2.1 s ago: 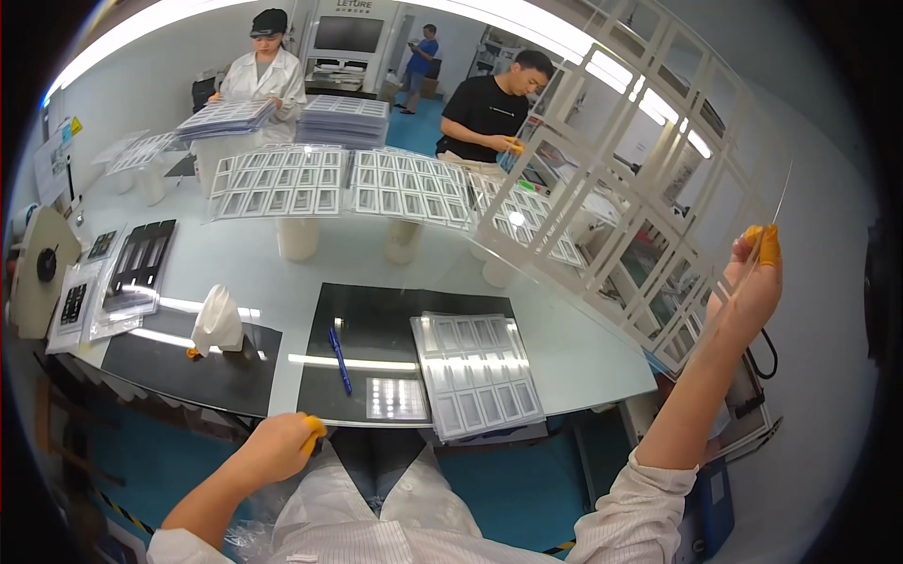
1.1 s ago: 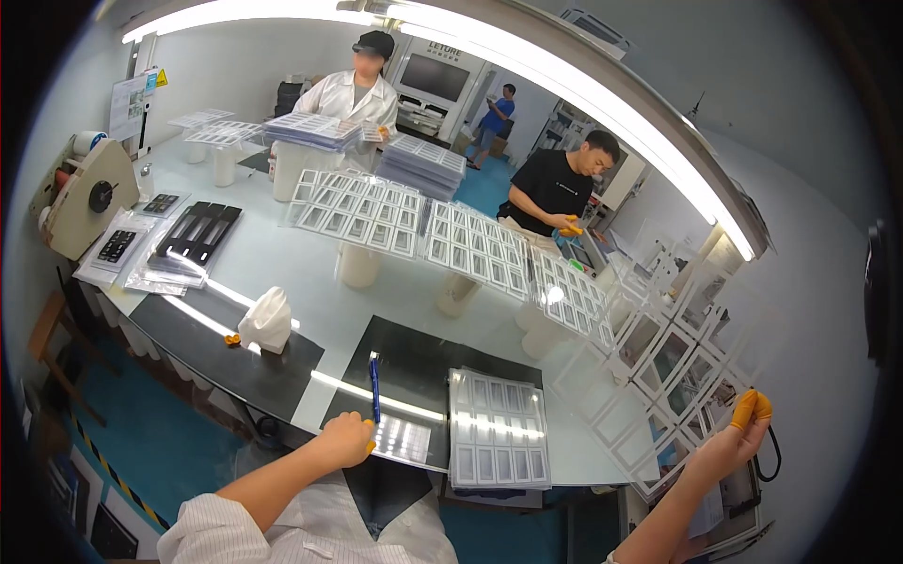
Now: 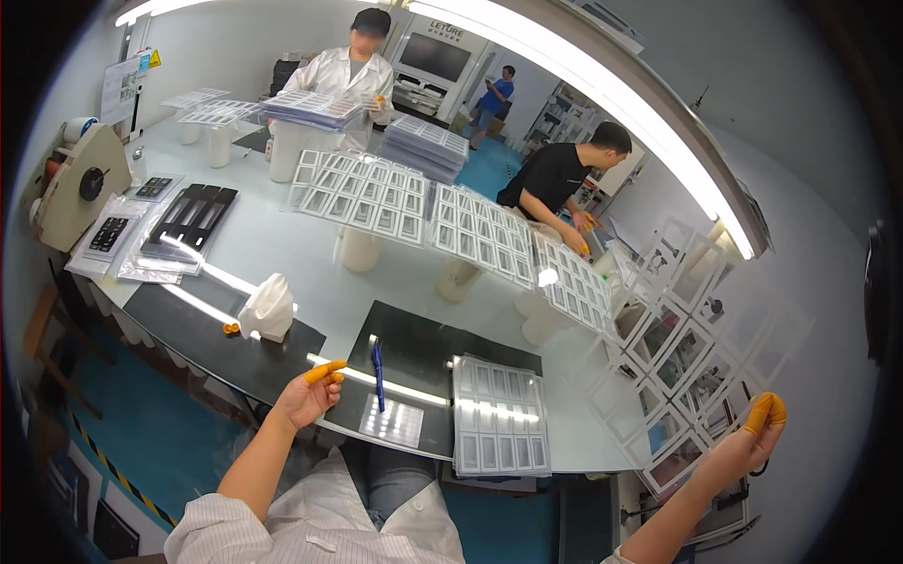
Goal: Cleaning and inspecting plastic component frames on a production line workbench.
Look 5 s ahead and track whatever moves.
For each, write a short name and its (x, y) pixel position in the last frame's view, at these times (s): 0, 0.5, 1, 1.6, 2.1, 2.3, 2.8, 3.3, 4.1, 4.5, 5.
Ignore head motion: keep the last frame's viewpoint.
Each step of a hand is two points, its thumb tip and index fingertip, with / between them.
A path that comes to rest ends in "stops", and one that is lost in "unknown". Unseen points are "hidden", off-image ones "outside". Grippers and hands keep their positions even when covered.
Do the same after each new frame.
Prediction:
clear plastic sheet with white frames: (684, 360) (654, 363) (680, 331) (674, 324) (619, 342) (634, 356) (658, 383) (650, 376) (688, 266) (684, 218) (624, 209)
white wiping cloth: (268, 306) (268, 306) (268, 306) (268, 306) (268, 306) (281, 303) (261, 309) (219, 340) (369, 347) (457, 391) (499, 391)
left hand: (324, 366)/(343, 364) (323, 372)/(343, 371) (326, 366)/(346, 361) (331, 367)/(353, 366) (266, 298)/(264, 283) (271, 289)/(267, 278) (236, 256)/(252, 253) (266, 314)/(267, 303) (358, 327)/(385, 303) (453, 372)/(487, 350) (508, 373)/(534, 345)
right hand: (766, 403)/(766, 394) (747, 396)/(747, 386) (766, 376)/(767, 365) (765, 374)/(773, 357) (720, 375)/(722, 364) (717, 399)/(721, 388) (730, 427)/(735, 417) (717, 423)/(724, 411) (783, 332)/(779, 323) (797, 267)/(799, 252) (787, 252)/(781, 236)

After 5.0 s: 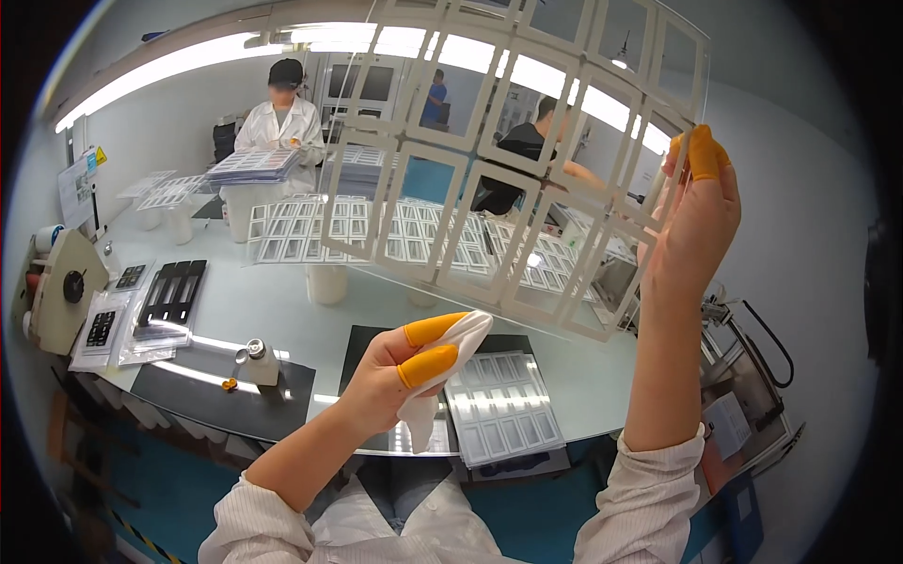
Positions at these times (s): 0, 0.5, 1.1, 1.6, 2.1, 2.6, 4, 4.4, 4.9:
clear plastic sheet with white frames: (508, 169) (558, 166) (543, 232) (547, 266) (556, 281) (539, 295) (578, 308) (590, 302) (594, 314)
white wiping cloth: (440, 369) (349, 350) (353, 342) (364, 367) (380, 351) (362, 328) (212, 295) (199, 279) (219, 244)
left hand: (441, 351)/(465, 320) (354, 323)/(367, 285) (363, 334)/(369, 306) (395, 371)/(394, 350) (397, 360)/(401, 328) (371, 268)/(420, 252) (400, 265)/(412, 213) (412, 247)/(434, 195) (418, 264)/(389, 293)
right hand: (696, 146)/(685, 133) (729, 181)/(714, 181) (697, 259)/(686, 248) (693, 292)/(686, 275) (694, 306)/(687, 289) (676, 313)/(669, 294) (721, 357)/(723, 329) (728, 350)/(729, 324) (737, 348)/(739, 320)

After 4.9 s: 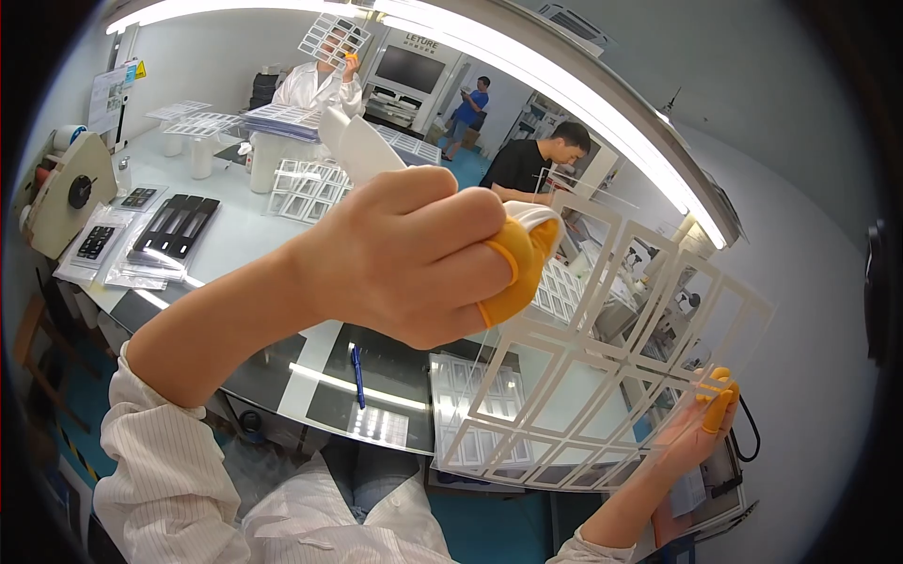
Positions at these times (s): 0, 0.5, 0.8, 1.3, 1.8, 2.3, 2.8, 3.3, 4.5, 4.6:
clear plastic sheet with white frames: (600, 345) (586, 349) (575, 339) (574, 340) (624, 301) (535, 317) (421, 332) (270, 297) (411, 291) (414, 294)
white wiping cloth: (367, 155) (433, 142) (382, 162) (379, 174) (317, 323) (251, 348) stops
blue pen: (358, 376) (358, 376) (358, 376) (358, 376) (358, 376) (358, 376) (358, 376) (349, 371) (387, 338) (384, 337)
left hand: (488, 253)/(461, 273) (460, 235)/(468, 235) (405, 220)/(421, 207) (405, 220)/(420, 204) (312, 319)/(314, 305) (387, 302)/(402, 309) (323, 369)/(330, 364) (206, 361)/(212, 354) (358, 366)/(355, 357) (361, 370)/(357, 361)
right hand: (724, 404)/(729, 380) (711, 393)/(713, 372) (688, 396)/(689, 373) (675, 397)/(680, 379) (721, 323)/(715, 312) (666, 314)/(655, 304) (537, 274)/(518, 281) (356, 388)/(368, 388) (416, 376)/(428, 354) (413, 370)/(425, 347)

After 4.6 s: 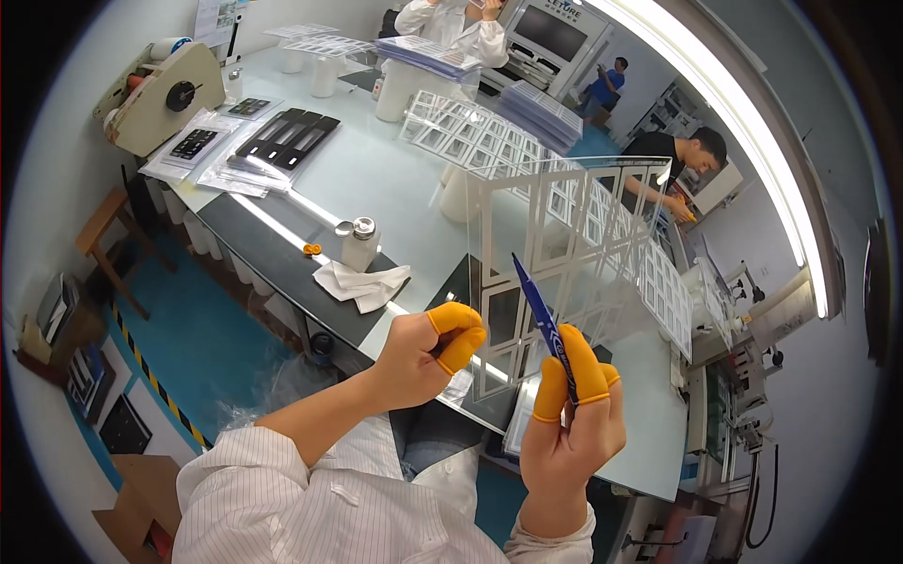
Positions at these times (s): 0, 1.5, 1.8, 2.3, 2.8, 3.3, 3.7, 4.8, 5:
clear plastic sheet with white frames: (564, 271) (579, 227) (564, 265) (457, 292) (467, 278) (459, 208) (463, 232) (457, 202) (462, 208)
blue pen: (543, 321) (481, 357) (445, 352) (497, 338) stops
left hand: (480, 339)/(479, 328) (469, 247)/(477, 248) (451, 266)/(456, 260) (331, 274)/(345, 268) (352, 291)/(349, 288) (441, 364)/(436, 354) (381, 317)/(384, 315) (347, 249)/(361, 258) (352, 253)/(369, 260)
right hand: (551, 363)/(574, 341) (493, 392)/(504, 382) (469, 378)/(465, 366) (540, 331)/(530, 323) (551, 334)/(564, 339) (454, 356)/(482, 355) (437, 408)/(465, 399) (543, 418)/(553, 415) (544, 419)/(554, 414)

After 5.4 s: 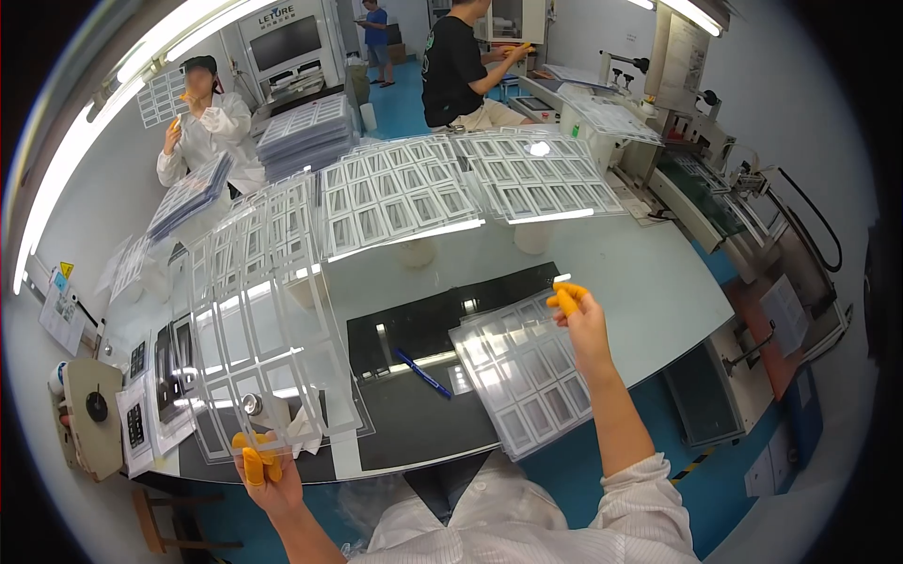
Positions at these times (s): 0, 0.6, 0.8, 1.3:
clear plastic sheet with white frames: (268, 331) (284, 310) (289, 311) (263, 313)
left hand: (242, 459)/(244, 442) (250, 442)/(252, 426) (256, 439)/(259, 424) (239, 443)/(241, 427)
right hand: (562, 295)/(559, 289) (574, 196)/(567, 209) (569, 192)/(565, 206) (577, 193)/(572, 204)

